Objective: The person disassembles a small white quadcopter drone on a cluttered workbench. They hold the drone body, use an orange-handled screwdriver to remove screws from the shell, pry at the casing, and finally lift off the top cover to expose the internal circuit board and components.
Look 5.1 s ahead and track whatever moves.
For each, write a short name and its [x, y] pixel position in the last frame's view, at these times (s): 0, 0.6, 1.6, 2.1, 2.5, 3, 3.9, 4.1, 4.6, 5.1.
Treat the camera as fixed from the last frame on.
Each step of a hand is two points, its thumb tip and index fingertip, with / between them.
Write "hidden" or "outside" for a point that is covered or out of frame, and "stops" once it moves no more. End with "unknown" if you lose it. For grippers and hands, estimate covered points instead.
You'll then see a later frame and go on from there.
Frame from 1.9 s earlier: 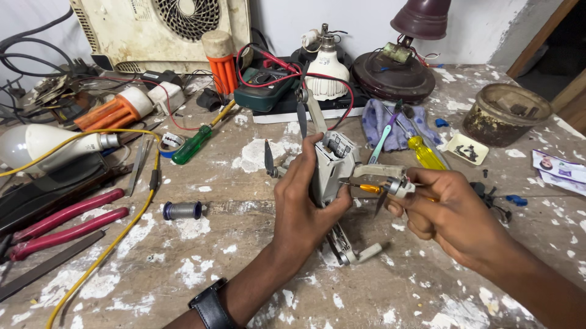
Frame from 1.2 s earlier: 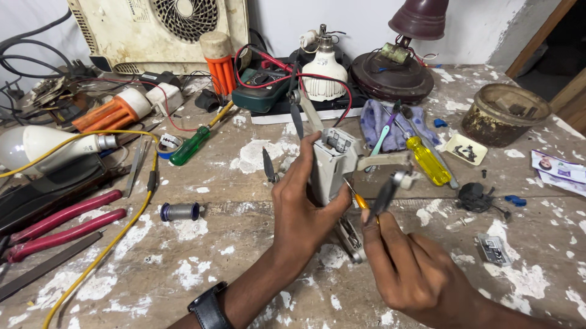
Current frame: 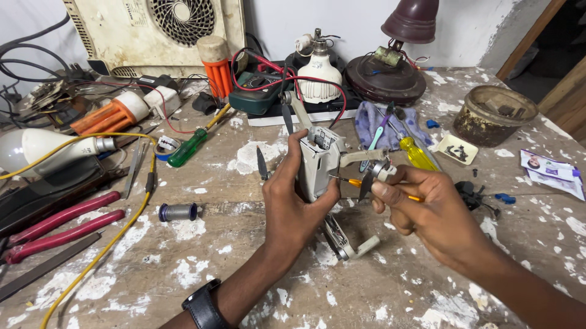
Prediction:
white quadcopter drone: [320, 166] [318, 153] [364, 174] [364, 177] [367, 176] [342, 157] [333, 159] [331, 161] [333, 162] [323, 150]
orange precision screwdriver: [383, 188] [390, 187] [396, 190] [397, 175] [397, 164] [398, 150] [375, 187] [381, 185] [380, 189] [407, 164]
left hand: [334, 180]/[303, 126] [313, 154]/[281, 115] [360, 206]/[340, 128] [364, 209]/[347, 125] [363, 204]/[345, 125] [346, 181]/[307, 116] [341, 185]/[306, 116] [339, 187]/[303, 117] [340, 184]/[308, 119] [330, 170]/[288, 111]
right hand: [382, 190]/[377, 192] [392, 198]/[388, 182] [386, 204]/[370, 173] [389, 209]/[375, 191] [396, 206]/[383, 185] [402, 182]/[391, 177] [374, 217]/[368, 214] [375, 215]/[370, 199] [373, 224]/[366, 202] [383, 201]/[381, 164]

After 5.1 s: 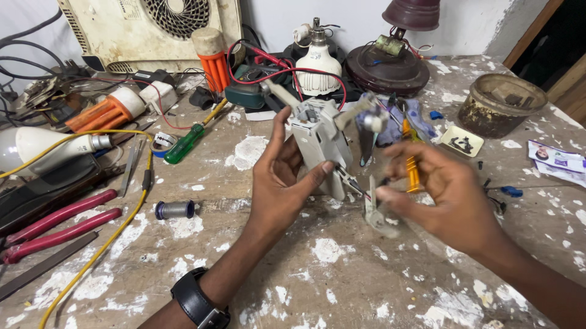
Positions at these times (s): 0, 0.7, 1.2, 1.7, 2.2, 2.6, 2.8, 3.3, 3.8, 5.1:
white quadcopter drone: [322, 144] [331, 185] [321, 201] [311, 202] [310, 200] [312, 197] [312, 197] [312, 196] [308, 192] [315, 209]
orange precision screwdriver: [409, 157] [426, 208] [400, 171] [389, 219] [368, 263] [365, 253] [364, 255] [408, 226] [376, 195] [423, 203]
left hand: [329, 165]/[286, 104] [345, 199]/[318, 128] [323, 227]/[332, 163] [319, 191]/[320, 176] [312, 160]/[316, 173] [315, 157]/[316, 171] [315, 158]/[315, 171] [311, 155]/[313, 167] [305, 207]/[313, 162] [318, 184]/[315, 196]
right hand: [384, 196]/[382, 158] [404, 211]/[391, 198] [399, 162]/[384, 182] [369, 226]/[374, 210] [356, 262]/[355, 252] [351, 260]/[351, 243] [354, 249]/[351, 242] [380, 210]/[387, 208] [355, 234]/[365, 205] [400, 216]/[388, 197]

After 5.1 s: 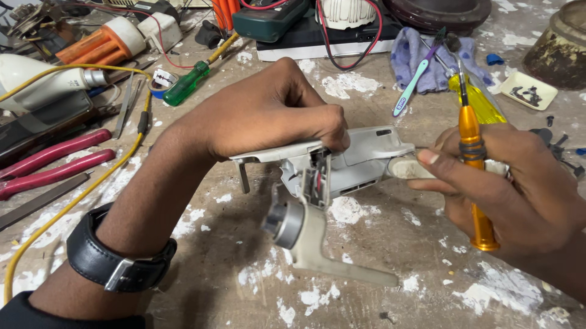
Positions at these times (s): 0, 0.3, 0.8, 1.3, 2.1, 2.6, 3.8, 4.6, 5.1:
white quadcopter drone: [334, 163] [335, 163] [359, 133] [391, 62] [369, 96] [380, 115] [402, 124] [387, 123] [375, 125]
orange precision screwdriver: [473, 160] [478, 177] [487, 134] [533, 80] [488, 142] [541, 154] [536, 164] [489, 117] [459, 121]
left hand: [340, 130]/[335, 147] [333, 127]/[314, 149] [300, 42]/[344, 80] [356, 109]/[352, 40] [349, 92]/[351, 67] [374, 142]/[365, 99] [408, 158]/[385, 118] [387, 120]/[375, 112] [384, 118]/[369, 110]
right hand: [439, 177]/[429, 150] [435, 173]/[435, 142] [459, 116]/[450, 96] [500, 70]/[486, 61] [449, 127]/[442, 109] [496, 137]/[486, 135] [469, 169]/[469, 140] [440, 130]/[422, 127] [423, 133]/[405, 136]

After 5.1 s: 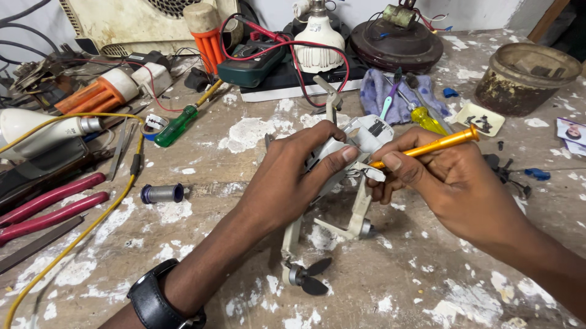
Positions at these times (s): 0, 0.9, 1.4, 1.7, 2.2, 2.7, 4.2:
white quadcopter drone: [348, 157] [347, 161] [342, 146] [318, 130] [341, 135] [343, 134] [377, 97]
orange precision screwdriver: [421, 150] [432, 156] [479, 150] [440, 176] [401, 236] [421, 235] [412, 203]
left hand: [354, 152]/[342, 143] [354, 151]/[347, 147] [347, 140]/[343, 138] [320, 110]/[321, 116] [346, 132]/[341, 123] [345, 128]/[342, 118] [365, 193]/[332, 42]
right hand: [392, 162]/[377, 164] [397, 170]/[383, 166] [439, 149]/[423, 149] [407, 172]/[401, 156] [371, 218]/[376, 200] [381, 213]/[383, 193] [385, 213]/[375, 200]

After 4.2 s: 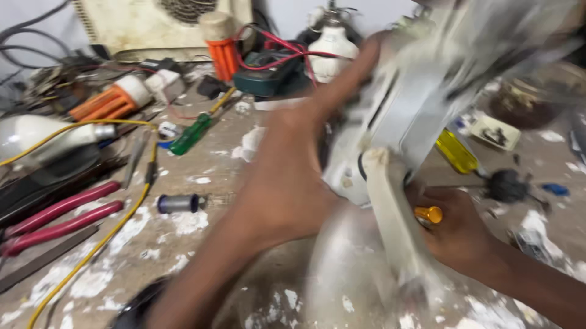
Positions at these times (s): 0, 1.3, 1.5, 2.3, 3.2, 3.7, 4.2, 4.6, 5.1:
white quadcopter drone: [403, 114] [342, 172] [345, 176] [349, 169] [354, 168] [361, 182] [363, 187] stops
orange precision screwdriver: [425, 214] [425, 224] [405, 213] [426, 207] [468, 204] [435, 153] [426, 189] [427, 189] [414, 168]
left hand: [388, 209]/[357, 58] [342, 218]/[345, 130] [340, 223]/[349, 140] [329, 197]/[348, 159] [329, 197]/[347, 154] [331, 210]/[360, 173] [331, 221]/[362, 181] [328, 220]/[362, 181] [334, 217]/[364, 181]
right hand: [397, 223]/[387, 210] [382, 221]/[378, 201] [372, 216]/[373, 185] [385, 210]/[410, 202] [430, 177]/[414, 172] [425, 166]/[418, 171] [404, 204]/[410, 196] [404, 204]/[411, 198] [396, 188]/[399, 183]

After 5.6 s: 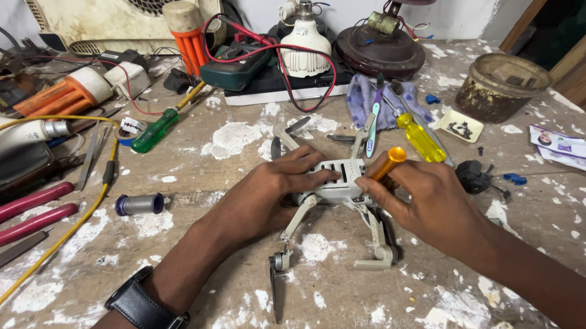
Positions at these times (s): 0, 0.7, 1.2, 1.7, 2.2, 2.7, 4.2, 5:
white quadcopter drone: [333, 181] [330, 182] [334, 177] [335, 190] [324, 189] [317, 187] [322, 203] [322, 201]
orange precision screwdriver: [381, 171] [382, 162] [413, 133] [379, 158] [371, 199] [369, 208] [388, 176] [373, 176]
left hand: [310, 213]/[338, 172] [305, 213]/[324, 157] [296, 201]/[302, 148] [300, 204]/[309, 140] [274, 172]/[285, 137] [310, 185]/[302, 143] [302, 222]/[337, 162] [311, 218]/[323, 148]
right hand: [366, 188]/[372, 176] [365, 178]/[369, 175] [401, 138]/[388, 155] [377, 170]/[366, 176] [365, 211]/[360, 191] [356, 216]/[350, 199] [376, 183]/[367, 183] [361, 188]/[356, 188]

